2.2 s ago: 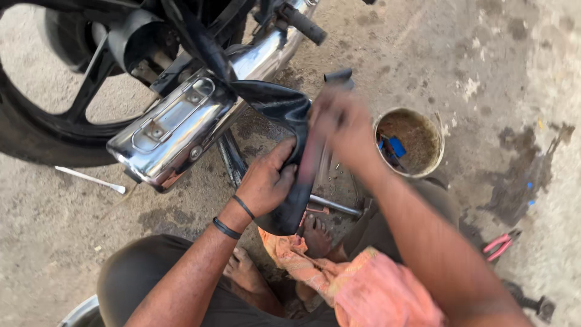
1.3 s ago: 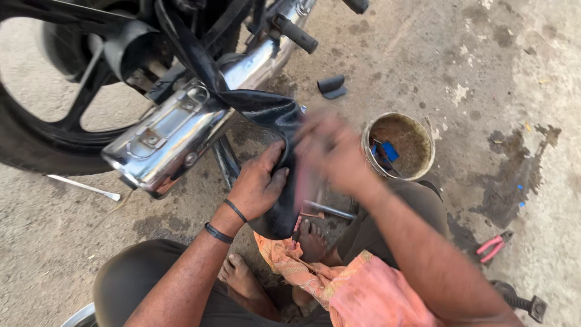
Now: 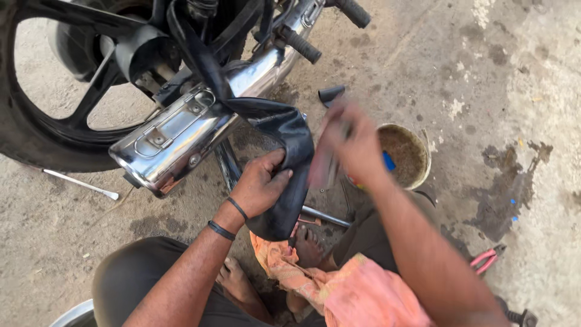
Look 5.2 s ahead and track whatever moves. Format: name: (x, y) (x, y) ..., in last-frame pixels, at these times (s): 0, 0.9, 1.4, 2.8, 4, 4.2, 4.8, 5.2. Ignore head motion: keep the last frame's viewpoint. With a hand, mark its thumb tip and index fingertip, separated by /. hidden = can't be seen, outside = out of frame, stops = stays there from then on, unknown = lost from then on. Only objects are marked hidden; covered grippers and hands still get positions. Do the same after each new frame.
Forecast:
reddish sanding block: (328, 151) (336, 128) (309, 184) (312, 169) (329, 149) (328, 134) (310, 172) (322, 141)
black rubber inner tube: (295, 138) (298, 137) (290, 128) (290, 135) (296, 130) (295, 130) (289, 126) (296, 129)
left hand: (289, 175)/(281, 169) (291, 177)/(288, 169) (288, 170)/(284, 166) (292, 171)/(296, 160) (292, 167)/(290, 156) (293, 168)/(289, 159) stops
right hand: (321, 130)/(320, 120) (332, 121)/(336, 117) (315, 145)/(316, 139) (317, 139)/(316, 130) (330, 120)/(332, 119) (328, 124)/(329, 119) (317, 133)/(317, 126) (321, 126)/(324, 123)

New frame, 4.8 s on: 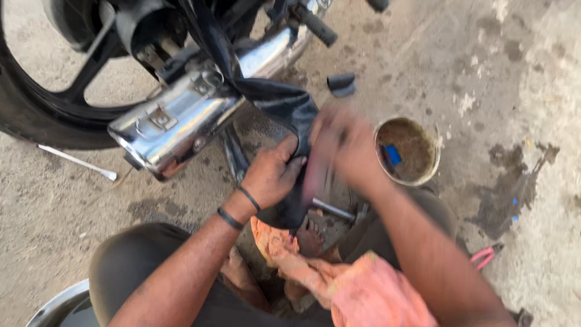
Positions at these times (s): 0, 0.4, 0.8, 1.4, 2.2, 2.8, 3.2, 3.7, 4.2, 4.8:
reddish sanding block: (319, 165) (334, 133) (344, 141) (331, 137) (313, 187) (347, 137) (330, 182) (338, 134) (331, 179) (345, 132)
right hand: (329, 125)/(329, 118) (334, 118)/(336, 115) (344, 118)/(343, 117) (330, 120)/(333, 113) (326, 140)/(332, 127) (336, 123)/(342, 122) (332, 138)/(338, 124) (340, 120)/(342, 115) (332, 131)/(333, 127) (338, 117)/(343, 114)

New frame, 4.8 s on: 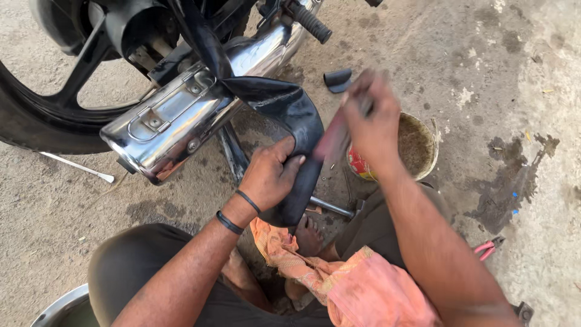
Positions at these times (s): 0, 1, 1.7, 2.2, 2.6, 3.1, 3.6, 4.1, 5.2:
reddish sanding block: (341, 129) (344, 124) (340, 137) (313, 172) (329, 127) (313, 169) (323, 131) (318, 160) (304, 186)
black rubber inner tube: (304, 118) (303, 116) (304, 120) (294, 110) (301, 118) (290, 131) (295, 123) stops
left hand: (301, 161)/(295, 155) (300, 157)/(296, 150) (299, 157)/(292, 153) (296, 157)/(294, 153) (297, 160)/(292, 157) (289, 161)/(292, 146) (289, 160)/(287, 152) (290, 159)/(292, 146) (289, 165)/(297, 147)
right hand: (334, 114)/(339, 111) (332, 113)/(339, 108) (332, 119)/(335, 110) (323, 126)/(325, 119) (329, 115)/(329, 107) (313, 148)/(317, 133) (321, 122)/(323, 114) (320, 131)/(324, 122) (311, 143)/(313, 136)

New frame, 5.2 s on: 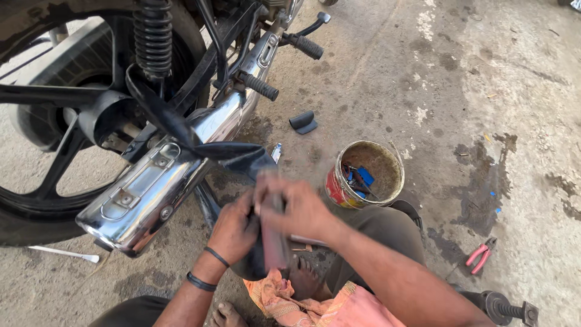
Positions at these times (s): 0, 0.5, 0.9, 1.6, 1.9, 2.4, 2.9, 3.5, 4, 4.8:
reddish sanding block: (274, 229) (291, 164) (296, 160) (289, 168) (297, 150) (277, 221) (289, 163) (271, 215) (294, 166) (276, 219)
left hand: (258, 211)/(261, 193) (258, 209)/(257, 194) (256, 209)/(253, 197) (254, 206)/(255, 189) (257, 206)/(253, 202) (257, 208)/(256, 199) (261, 207)/(253, 201) (258, 201)/(253, 190) (258, 201)/(253, 193) (259, 204)/(257, 185)
right hand: (273, 186)/(273, 180) (287, 158)/(287, 149) (292, 147)/(290, 139) (282, 151)/(283, 142) (291, 136)/(295, 130) (271, 177)/(270, 169) (285, 152)/(288, 145) (277, 169)/(278, 162) (288, 148)/(289, 147) (273, 166)/(277, 160)

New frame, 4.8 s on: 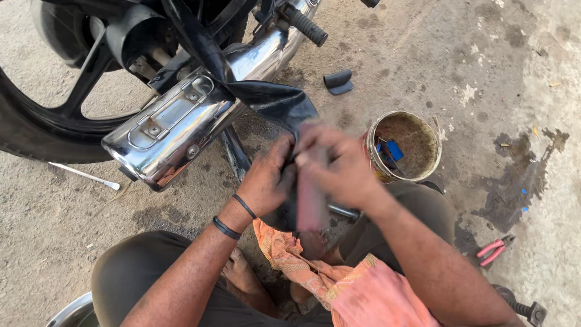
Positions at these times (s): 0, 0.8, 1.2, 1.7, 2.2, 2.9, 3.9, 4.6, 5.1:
reddish sanding block: (311, 182) (323, 134) (340, 113) (318, 183) (334, 117) (341, 118) (350, 114) (342, 123) (319, 168)
left hand: (293, 163)/(296, 143) (295, 168)/(299, 141) (297, 168)/(299, 140) (294, 168)/(296, 138) (295, 167)/(297, 137) (294, 165)/(295, 143) (299, 161)/(294, 156) (297, 158)/(292, 151) (296, 163)/(297, 152)
right hand: (318, 125)/(323, 119) (329, 110)/(333, 104) (337, 94)/(341, 91) (325, 118)/(329, 113) (330, 102)/(334, 95) (338, 104)/(342, 96) (343, 97)/(349, 91) (331, 107)/(338, 101) (329, 130)/(334, 109)

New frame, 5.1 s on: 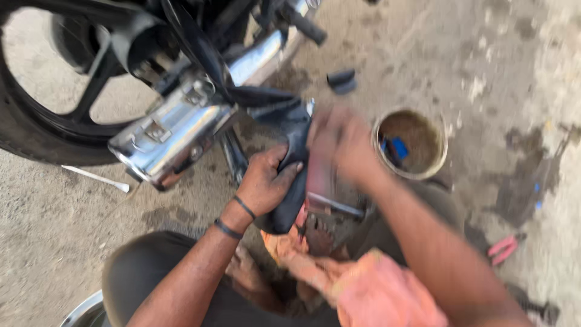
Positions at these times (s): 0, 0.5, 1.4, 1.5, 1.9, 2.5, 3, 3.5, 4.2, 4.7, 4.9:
reddish sanding block: (320, 168) (340, 132) (335, 120) (341, 129) (336, 166) (342, 126) (323, 168) (351, 117) (340, 129) (319, 186) (338, 141)
right hand: (331, 130)/(335, 109) (332, 109)/(338, 104) (333, 111)/(336, 104) (333, 111)/(339, 103) (335, 120)/(342, 102) (333, 110)/(337, 104) (327, 125)/(334, 119) (346, 105)/(352, 97) (342, 101)/(341, 102) (321, 142)/(324, 131) (330, 119)/(339, 115)

